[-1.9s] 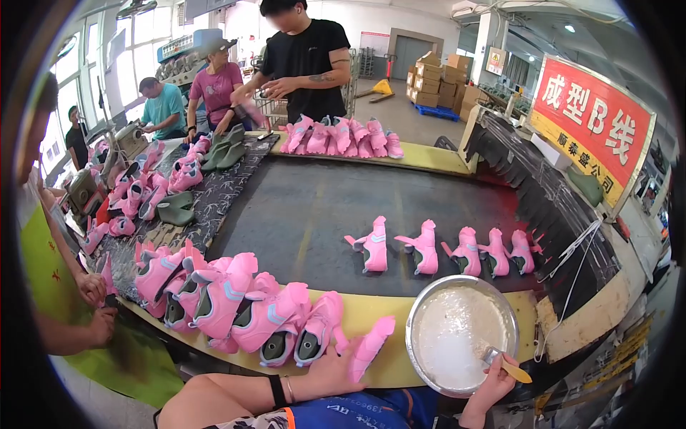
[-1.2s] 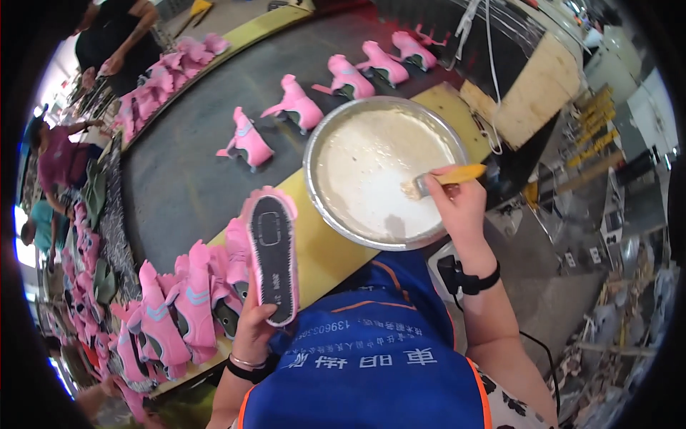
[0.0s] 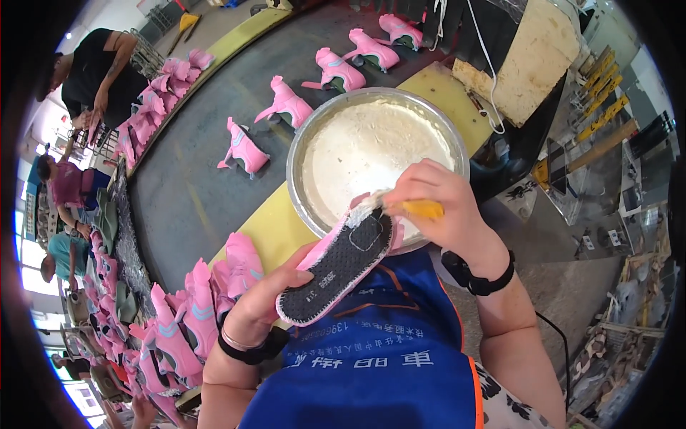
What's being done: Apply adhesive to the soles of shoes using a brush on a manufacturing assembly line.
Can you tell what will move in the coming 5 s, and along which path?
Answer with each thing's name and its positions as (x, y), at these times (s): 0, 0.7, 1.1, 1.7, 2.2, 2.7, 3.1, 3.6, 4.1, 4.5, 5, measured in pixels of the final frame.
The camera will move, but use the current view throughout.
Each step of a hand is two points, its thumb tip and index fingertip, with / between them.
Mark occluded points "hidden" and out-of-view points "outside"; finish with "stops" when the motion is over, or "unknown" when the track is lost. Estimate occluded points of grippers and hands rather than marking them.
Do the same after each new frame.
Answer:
yellow-handled glue brush: (405, 207) (406, 203) (413, 197) (407, 210) (396, 222) (409, 175) (396, 199) (393, 170) (395, 195) (429, 190) (429, 193)
pink shoe upper: (338, 263) (329, 276) (333, 267) (319, 242) (315, 239) (322, 254) (312, 269) (304, 275) (293, 263) (234, 205) (222, 161)
left hand: (306, 272)/(335, 246) (308, 299)/(326, 247) (316, 301)/(318, 237) (313, 280)/(303, 217) (314, 278)/(294, 214) (312, 295)/(303, 218) (287, 296)/(310, 231) (277, 307)/(302, 241) (275, 296)/(287, 230) (218, 197)/(245, 196) (244, 173)/(223, 159)
right hand: (395, 216)/(391, 202) (387, 200)/(395, 201) (391, 190)/(401, 197) (387, 201)/(398, 208) (370, 213)/(382, 219) (380, 174)/(394, 180) (362, 202)/(369, 182) (368, 190)/(367, 174) (372, 189)/(388, 194) (409, 182)/(420, 189) (415, 186)/(424, 191)

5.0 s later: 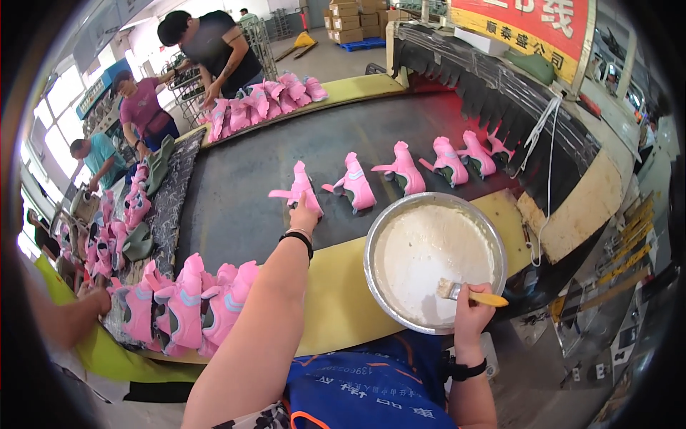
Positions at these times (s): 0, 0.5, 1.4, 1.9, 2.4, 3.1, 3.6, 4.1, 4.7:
pink shoe upper: (306, 294) (306, 294) (313, 301) (317, 311) (325, 297) (322, 299) (313, 300) (307, 300) (307, 300)
left hand: (316, 211)/(304, 189) (324, 266)/(310, 257) (318, 331)/(309, 295) (326, 319)/(321, 292) (326, 334)/(295, 295) (326, 332)/(296, 291) (326, 331)/(300, 293) stops

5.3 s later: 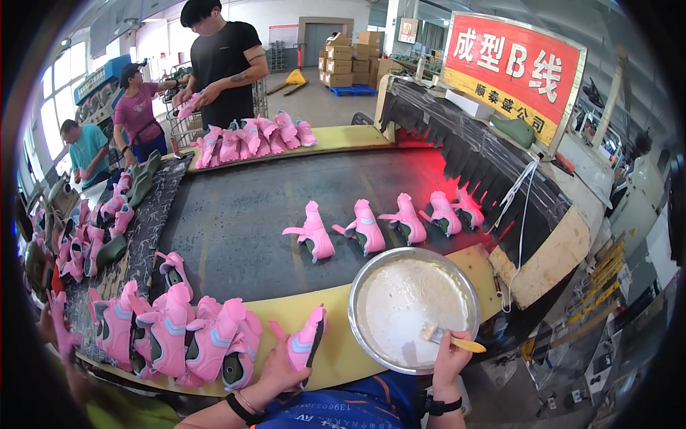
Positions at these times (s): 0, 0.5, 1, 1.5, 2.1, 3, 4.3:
yellow-handled glue brush: (452, 340) (459, 334) (452, 325) (459, 318) (446, 338) (446, 338) (425, 343)
pink shoe upper: (307, 341) (304, 326) (339, 345) (358, 352) (377, 359) (371, 360) (364, 343)
left hand: (309, 369)/(287, 335) (293, 355)/(318, 339) (312, 355)/(331, 344) (339, 344)/(350, 340) (365, 348)/(373, 348) (355, 359)/(364, 343) (349, 355)/(351, 327)
right hand: (446, 333)/(450, 335) (453, 327)/(456, 331) (446, 321)/(452, 319) (446, 319)/(452, 314) (433, 341)/(437, 335) (433, 331)/(439, 332) (412, 333)/(419, 340)

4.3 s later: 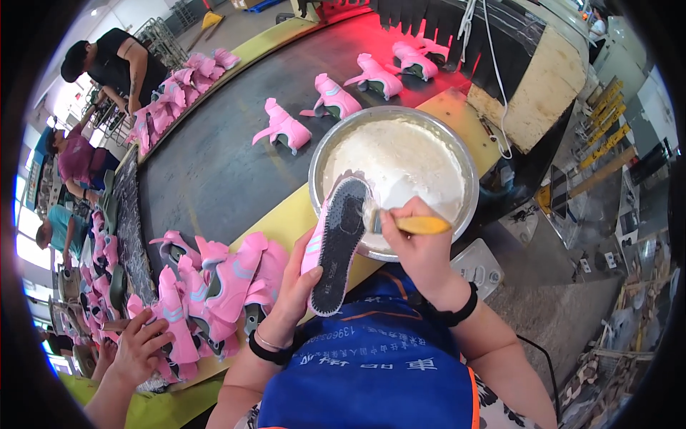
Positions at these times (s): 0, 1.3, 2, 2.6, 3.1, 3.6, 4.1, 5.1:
yellow-handled glue brush: (405, 223) (396, 176) (394, 219) (443, 197) (429, 211) (432, 212) (435, 208) (429, 211)
pink shoe upper: (338, 243) (314, 262) (298, 248) (259, 237) (253, 162) (259, 153) (271, 143) (271, 143)
pink shoe upper: (177, 248) (177, 248) (177, 248) (177, 248) (177, 248) (177, 248) (177, 248) (174, 173)
left hand: (319, 267)/(322, 229) (273, 269)/(317, 256) (261, 255)/(314, 250) (220, 238)/(276, 228) (257, 150)/(238, 154) (272, 161)/(249, 158) (179, 184)/(175, 186) (168, 180)/(169, 178)
right hand: (383, 215)/(397, 221) (381, 182)/(386, 178) (368, 212)/(382, 216) (435, 187)/(444, 192) (416, 204)/(425, 210) (421, 207)/(429, 209) (428, 202)/(434, 207) (416, 207)/(425, 210)

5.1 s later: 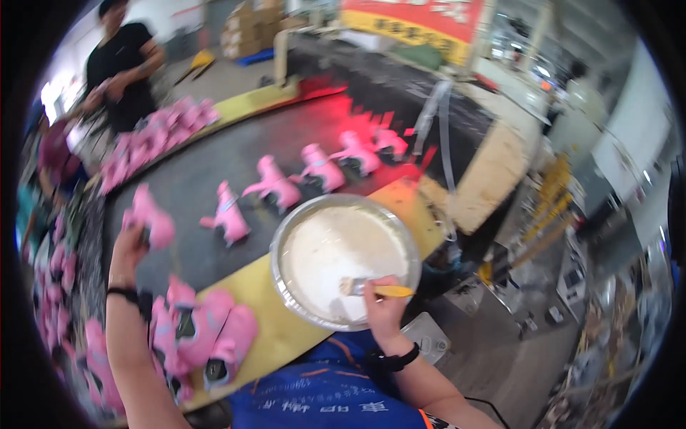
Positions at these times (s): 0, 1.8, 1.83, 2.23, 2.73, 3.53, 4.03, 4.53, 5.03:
yellow-handled glue brush: (375, 289) (399, 278) (402, 277) (378, 270) (381, 263) (366, 283) (372, 278) (374, 288) (371, 277)
pink shoe upper: (150, 218) (267, 357) (258, 358) (267, 341) (293, 337) (302, 335) (297, 337) (297, 334) (300, 330)
left hand: (139, 220)/(140, 218) (231, 387)/(249, 338) (228, 381)/(246, 333) (245, 372)/(259, 327) (274, 342)/(289, 317) (285, 327)/(309, 316) (277, 337)/(299, 318) (278, 347)/(292, 310) (283, 354)/(287, 306)
right hand: (364, 285)/(372, 288) (392, 271)/(396, 273) (395, 269)/(397, 271) (368, 269)/(375, 266) (370, 264)/(377, 260) (355, 289)/(359, 282) (355, 282)/(361, 278) (355, 279)/(363, 284) (355, 270)/(366, 276)

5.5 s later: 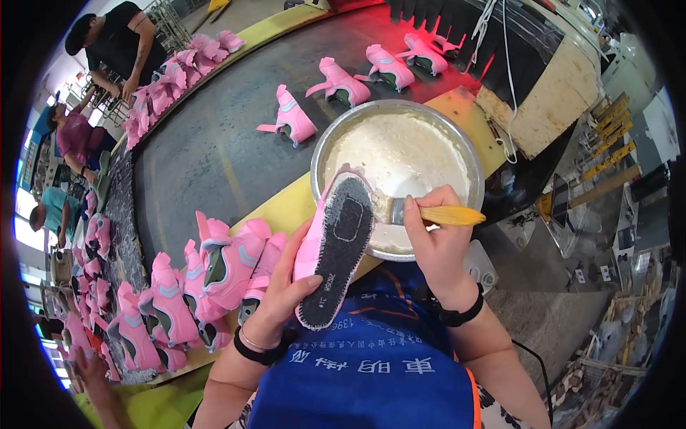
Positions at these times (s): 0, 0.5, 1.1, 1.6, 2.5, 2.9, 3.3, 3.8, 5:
yellow-handled glue brush: (427, 213) (415, 220) (407, 208) (409, 202) (427, 220) (455, 196) (451, 198) (438, 214) (448, 204)
pink shoe upper: (336, 248) (335, 244) (333, 249) (324, 248) (307, 237) (282, 239) (267, 202) (256, 134) (159, 229)
left hand: (322, 279)/(318, 220) (323, 276)/(313, 217) (321, 283)/(311, 217) (312, 283)/(304, 219) (276, 253)/(307, 233) (245, 241)/(312, 232) (248, 211)/(266, 190) (265, 126)/(239, 128) (250, 272)/(222, 235)
right hand: (405, 202)/(416, 213) (395, 207)/(408, 216) (383, 204)/(398, 216) (388, 193)/(402, 201) (406, 208)/(418, 210) (452, 184)/(458, 187) (442, 191)/(450, 191) (428, 209)/(436, 209) (448, 194)/(447, 202)

